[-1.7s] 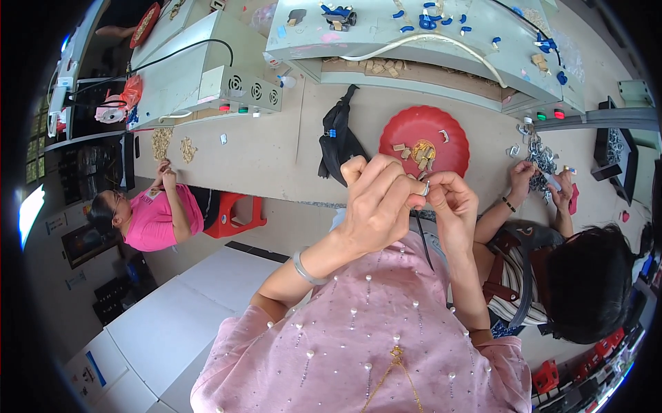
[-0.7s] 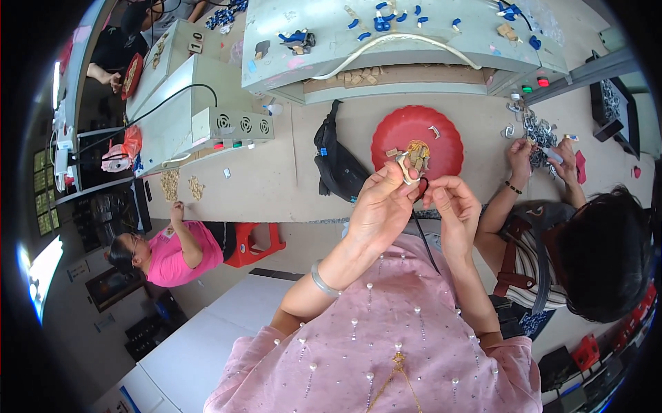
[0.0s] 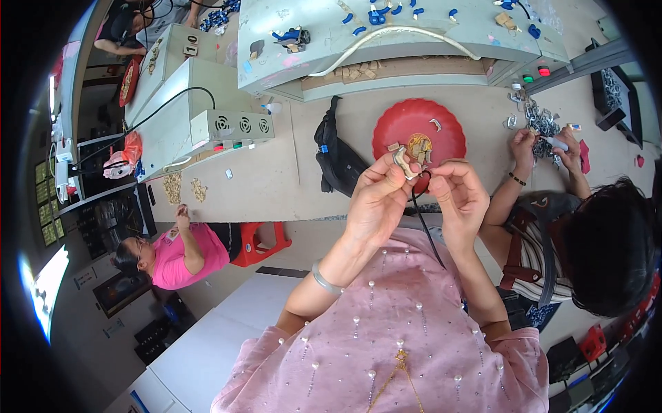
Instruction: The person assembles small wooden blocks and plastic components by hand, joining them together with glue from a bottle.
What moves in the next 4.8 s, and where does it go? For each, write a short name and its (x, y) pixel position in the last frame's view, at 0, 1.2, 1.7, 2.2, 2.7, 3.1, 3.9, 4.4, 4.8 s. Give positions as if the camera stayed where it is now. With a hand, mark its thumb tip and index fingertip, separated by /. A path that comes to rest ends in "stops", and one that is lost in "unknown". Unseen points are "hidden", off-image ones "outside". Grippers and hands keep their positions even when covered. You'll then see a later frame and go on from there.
small tan wooden piece with silver trim: (404, 164) (399, 168) (413, 172) (414, 175) (410, 190) (408, 190) (400, 173) (410, 174) (419, 147)
left hand: (395, 166)/(406, 156) (396, 170)/(399, 165) (398, 181)/(405, 172) (402, 182)/(408, 177) (406, 196)/(402, 190) (412, 198)/(407, 189) (394, 175)/(398, 170) (406, 173)/(410, 170) (417, 147)/(423, 141)
right hand: (431, 181)/(437, 174) (437, 174)/(439, 168) (434, 175)/(435, 170) (432, 177)/(433, 172) (423, 181)/(424, 175) (424, 180)/(424, 178) (437, 168)/(435, 165) (439, 168)/(436, 165) (442, 171)/(440, 168)

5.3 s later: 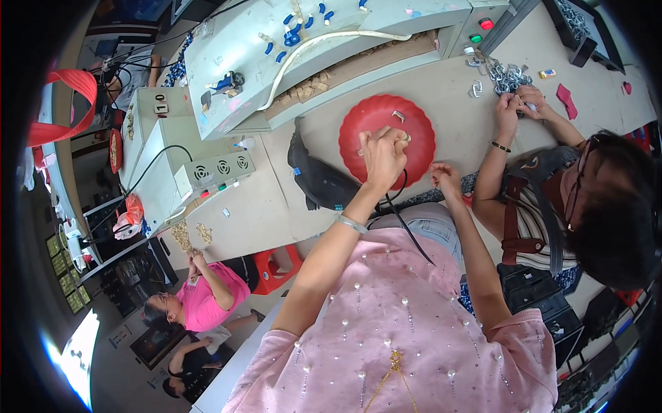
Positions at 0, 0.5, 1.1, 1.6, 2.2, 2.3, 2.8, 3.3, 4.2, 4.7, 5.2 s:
small tan wooden piece with silver trim: (405, 138) (403, 141) (404, 143) (388, 147) (388, 147) (389, 147) (375, 149) (377, 154) (370, 147) (349, 162) (334, 170)
white plastic glue bottle: (531, 106) (531, 106) (531, 106) (531, 106) (531, 106) (531, 106) (531, 106) (531, 106) (494, 139) (314, 201) (209, 265)
left hand: (401, 143)/(404, 142) (397, 144)/(400, 144) (403, 146)/(406, 148) (381, 144)/(383, 143) (389, 150)/(391, 147) (385, 150)/(389, 146) (372, 154)/(379, 146) (371, 158)/(377, 151) (359, 151)/(368, 143) (342, 165)/(350, 154) (331, 174)/(334, 161)
right hand: (434, 170)/(431, 167) (438, 171)/(434, 170) (437, 170)/(434, 171) (438, 170)/(435, 170) (400, 156)/(396, 146) (408, 155)/(403, 146) (483, 146)/(490, 144) (503, 117)/(509, 119) (479, 147)/(481, 141) (433, 190)/(430, 167) (395, 211)/(410, 180)

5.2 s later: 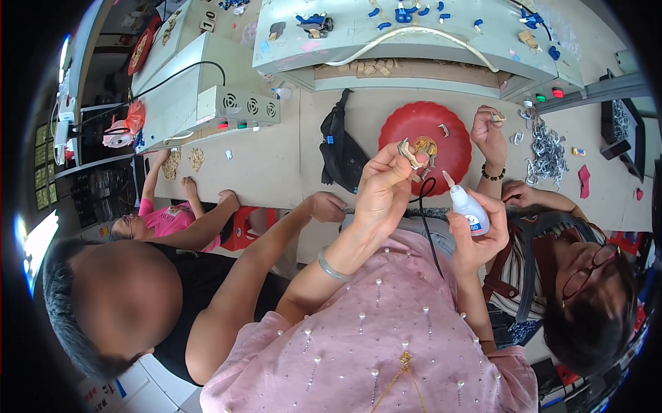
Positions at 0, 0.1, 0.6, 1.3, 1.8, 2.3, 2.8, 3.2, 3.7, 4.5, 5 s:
small tan wooden piece with silver trim: (408, 155) (407, 154) (408, 156) (411, 153) (413, 154) (414, 155) (419, 158) (421, 158) (421, 158) (417, 158) (411, 154)
left hand: (404, 157)/(410, 146) (402, 158)/(407, 147) (402, 159)/(406, 150) (406, 158)/(412, 145) (409, 158)/(414, 147) (410, 160)/(415, 151) (413, 162)/(419, 152) (417, 163)/(422, 152) (418, 164)/(421, 156) (413, 163)/(416, 155) (405, 160)/(409, 152)
right hand: (449, 215)/(468, 193) (447, 216)/(470, 193) (438, 216)/(463, 194) (437, 210)/(461, 188) (437, 210)/(460, 188) (438, 211)/(461, 190) (442, 212)/(465, 188) (442, 209)/(465, 186) (444, 206)/(464, 184) (443, 211)/(464, 189) (462, 211)/(477, 186)

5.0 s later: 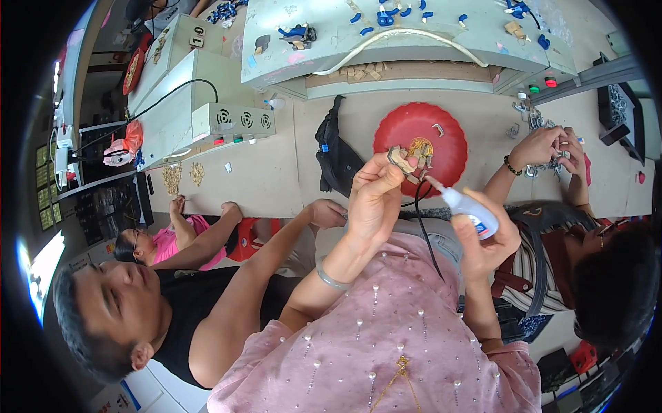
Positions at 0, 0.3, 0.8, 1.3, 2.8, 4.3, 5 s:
small tan wooden piece with silver trim: (400, 162) (403, 167) (400, 171) (397, 171) (416, 201) stops
white plastic glue bottle: (471, 213) (487, 167) (485, 142) (477, 158) (473, 164) stops
left hand: (395, 169)/(398, 160) (393, 171)/(399, 161) (390, 174)/(396, 169) (388, 171)/(396, 165) (408, 204)/(420, 195) (405, 206)/(409, 190) (404, 210)/(408, 191)
right hand: (456, 216)/(470, 189) (481, 169)/(482, 157) (479, 146)/(485, 131) (476, 164)/(489, 148) (434, 198)/(424, 181) (423, 205)/(423, 191) (425, 202)/(425, 194)

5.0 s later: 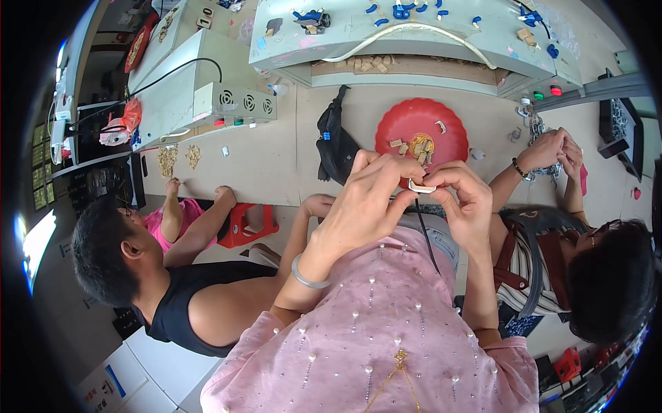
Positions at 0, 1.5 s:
left hand: (411, 195)/(417, 175) (414, 180)/(415, 176)
right hand: (430, 189)/(431, 181) (448, 177)/(438, 173)

